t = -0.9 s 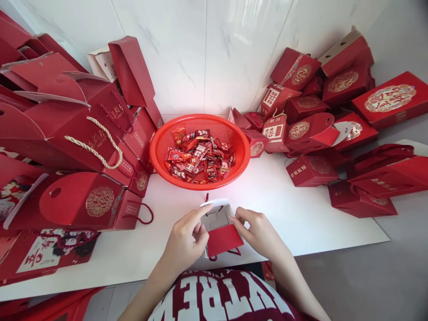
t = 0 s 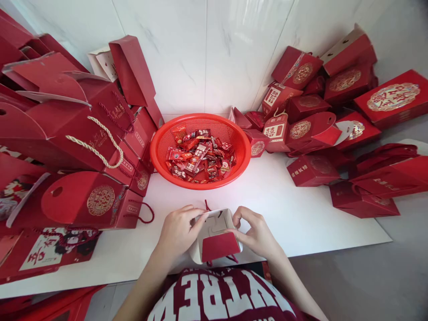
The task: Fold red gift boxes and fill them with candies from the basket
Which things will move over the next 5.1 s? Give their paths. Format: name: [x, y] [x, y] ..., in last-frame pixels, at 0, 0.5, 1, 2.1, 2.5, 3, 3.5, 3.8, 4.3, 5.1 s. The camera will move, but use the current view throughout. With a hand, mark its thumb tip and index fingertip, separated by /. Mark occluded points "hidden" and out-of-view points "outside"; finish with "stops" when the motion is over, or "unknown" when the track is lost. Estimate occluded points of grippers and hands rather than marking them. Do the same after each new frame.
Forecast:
small red gift box with rounded flaps: [217, 236] [216, 228] [220, 215] [212, 210] [212, 210] [215, 213] [212, 215] [211, 214] [211, 212] [214, 210]
red candy packet with black character: hidden hidden hidden hidden [179, 152] [208, 194] [208, 214] [206, 212] [206, 215] [205, 211]
left hand: [206, 215]/[209, 217] [209, 202]/[214, 205] [222, 239]/[213, 192] [206, 234]/[206, 192] [208, 234]/[208, 192] [212, 230]/[213, 193] [213, 235]/[208, 191] [212, 234]/[208, 190] [211, 236]/[209, 191] [208, 236]/[209, 190]
right hand: [228, 228]/[236, 230] [217, 250]/[216, 205] [218, 235]/[233, 192] [168, 165]/[169, 159] [175, 155]/[176, 153] [208, 187]/[210, 186] [216, 205]/[213, 209] [214, 203]/[211, 205] [212, 218]/[213, 222] [182, 162]/[180, 166]

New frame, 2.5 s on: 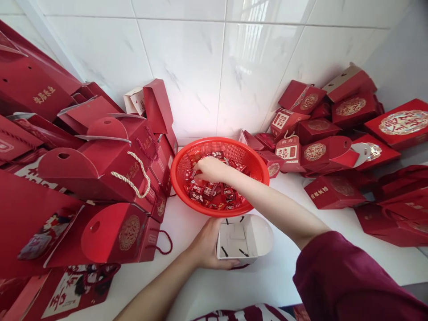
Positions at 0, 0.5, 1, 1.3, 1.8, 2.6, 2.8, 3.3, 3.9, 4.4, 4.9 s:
red candy packet with black character: [199, 174] [239, 222] [233, 242] [231, 239] [230, 242] [228, 237] stops
red candy packet with white dots: hidden hidden hidden hidden hidden hidden hidden [195, 170] [245, 224] [246, 244] [243, 246]
right hand: [197, 177]/[197, 176] [242, 215]/[241, 214] [243, 232]/[239, 236] [239, 229]/[235, 232] [238, 246]/[240, 252] [203, 184]/[200, 188] [194, 177]/[194, 173] [194, 175]/[194, 172] [247, 214]/[244, 217] [249, 228]/[251, 236] [246, 234]/[244, 241]

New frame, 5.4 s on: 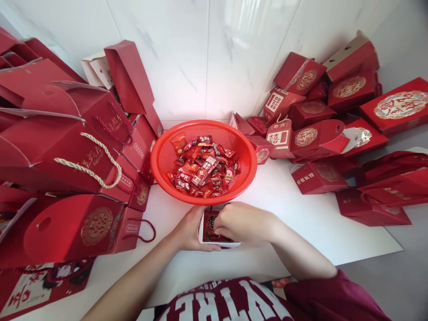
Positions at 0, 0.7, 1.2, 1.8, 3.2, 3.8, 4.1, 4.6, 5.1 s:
small red gift box with rounded flaps: [219, 228] [223, 224] [223, 224] [224, 224] [219, 229] [227, 241] [229, 251] [224, 247] [194, 243]
small red wrapped candy: hidden hidden [213, 155] [217, 164] [220, 229] [227, 224] hidden hidden hidden
left hand: [218, 253]/[215, 205] [218, 253]/[216, 205] [218, 254]/[217, 206] [219, 252]/[217, 205] [218, 254]/[218, 203] [194, 222]/[209, 212] [210, 259]/[214, 227] [213, 237]/[214, 230] [187, 219]/[182, 218]
right hand: [220, 231]/[224, 239] [217, 179]/[201, 174] [212, 154]/[210, 156] [218, 164]/[215, 160] [221, 226]/[224, 233] [252, 262]/[249, 221] [245, 251]/[237, 224] [247, 256]/[230, 237] [203, 300]/[204, 255]

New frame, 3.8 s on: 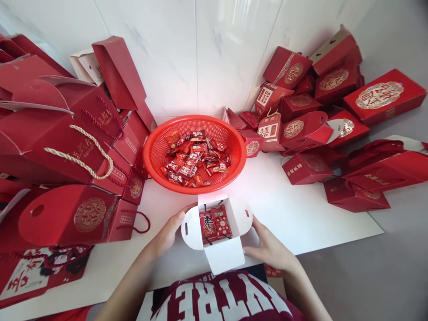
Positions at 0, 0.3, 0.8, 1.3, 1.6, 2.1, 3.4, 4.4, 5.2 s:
small red gift box with rounded flaps: [217, 230] [218, 238] [213, 234] [185, 231] [173, 238] [173, 236] [89, 280] [85, 278] [85, 278]
left hand: [184, 212]/[200, 203] [199, 245]/[204, 217] [202, 225]/[203, 219] [177, 210]/[174, 210] [182, 229]/[172, 204] [174, 238]/[174, 209] [94, 275]/[46, 268] [91, 273]/[11, 260] [227, 219]/[235, 202]
right hand: [240, 247]/[238, 210] [232, 237]/[226, 214] [233, 240]/[218, 224] [194, 284]/[194, 242] [195, 277]/[182, 257] [188, 268]/[174, 253] [202, 257]/[189, 252] [243, 215]/[240, 204] [350, 181]/[390, 177]

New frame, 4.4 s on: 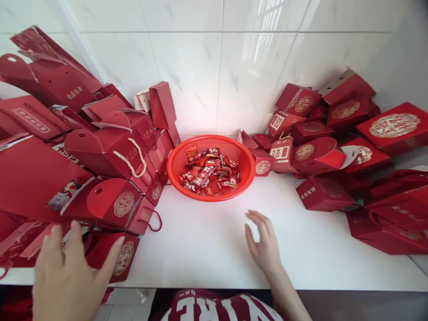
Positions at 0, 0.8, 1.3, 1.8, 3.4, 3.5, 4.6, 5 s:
red gift box with square side flaps: [403, 203] [403, 203] [321, 206] [250, 209] [230, 220] [224, 220] [212, 223] [215, 222]
red satin ribbon: [397, 181] [397, 181] [329, 201] [262, 221] [401, 243] [382, 217] [355, 178] [355, 178]
left hand: [123, 243]/[86, 217] [233, 231]/[243, 215] [230, 231]/[239, 215] [221, 227]/[232, 218] [217, 233]/[225, 207] [213, 230]/[219, 206] [192, 224]/[199, 218] [197, 221]/[201, 209]
right hand: [249, 227]/[246, 215] [376, 211]/[427, 211] unknown

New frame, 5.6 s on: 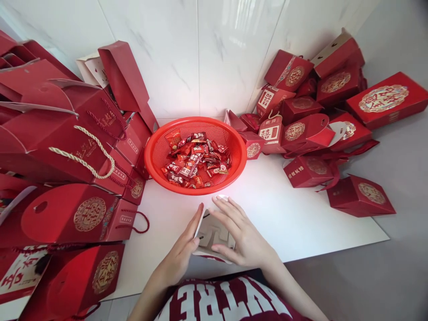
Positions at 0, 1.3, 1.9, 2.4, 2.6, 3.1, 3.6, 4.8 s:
red gift box with square side flaps: [214, 234] [218, 233] [219, 223] [221, 217] stops
left hand: [198, 236]/[200, 209] [219, 257]/[201, 202] [223, 254]/[208, 196] [222, 244]/[212, 199] stops
right hand: [213, 249]/[209, 213] [227, 271]/[226, 200] [225, 248]/[221, 200] [228, 239]/[222, 197] [228, 237]/[223, 194] [230, 157]/[224, 158] [207, 161]/[209, 157] [208, 163]/[210, 163]

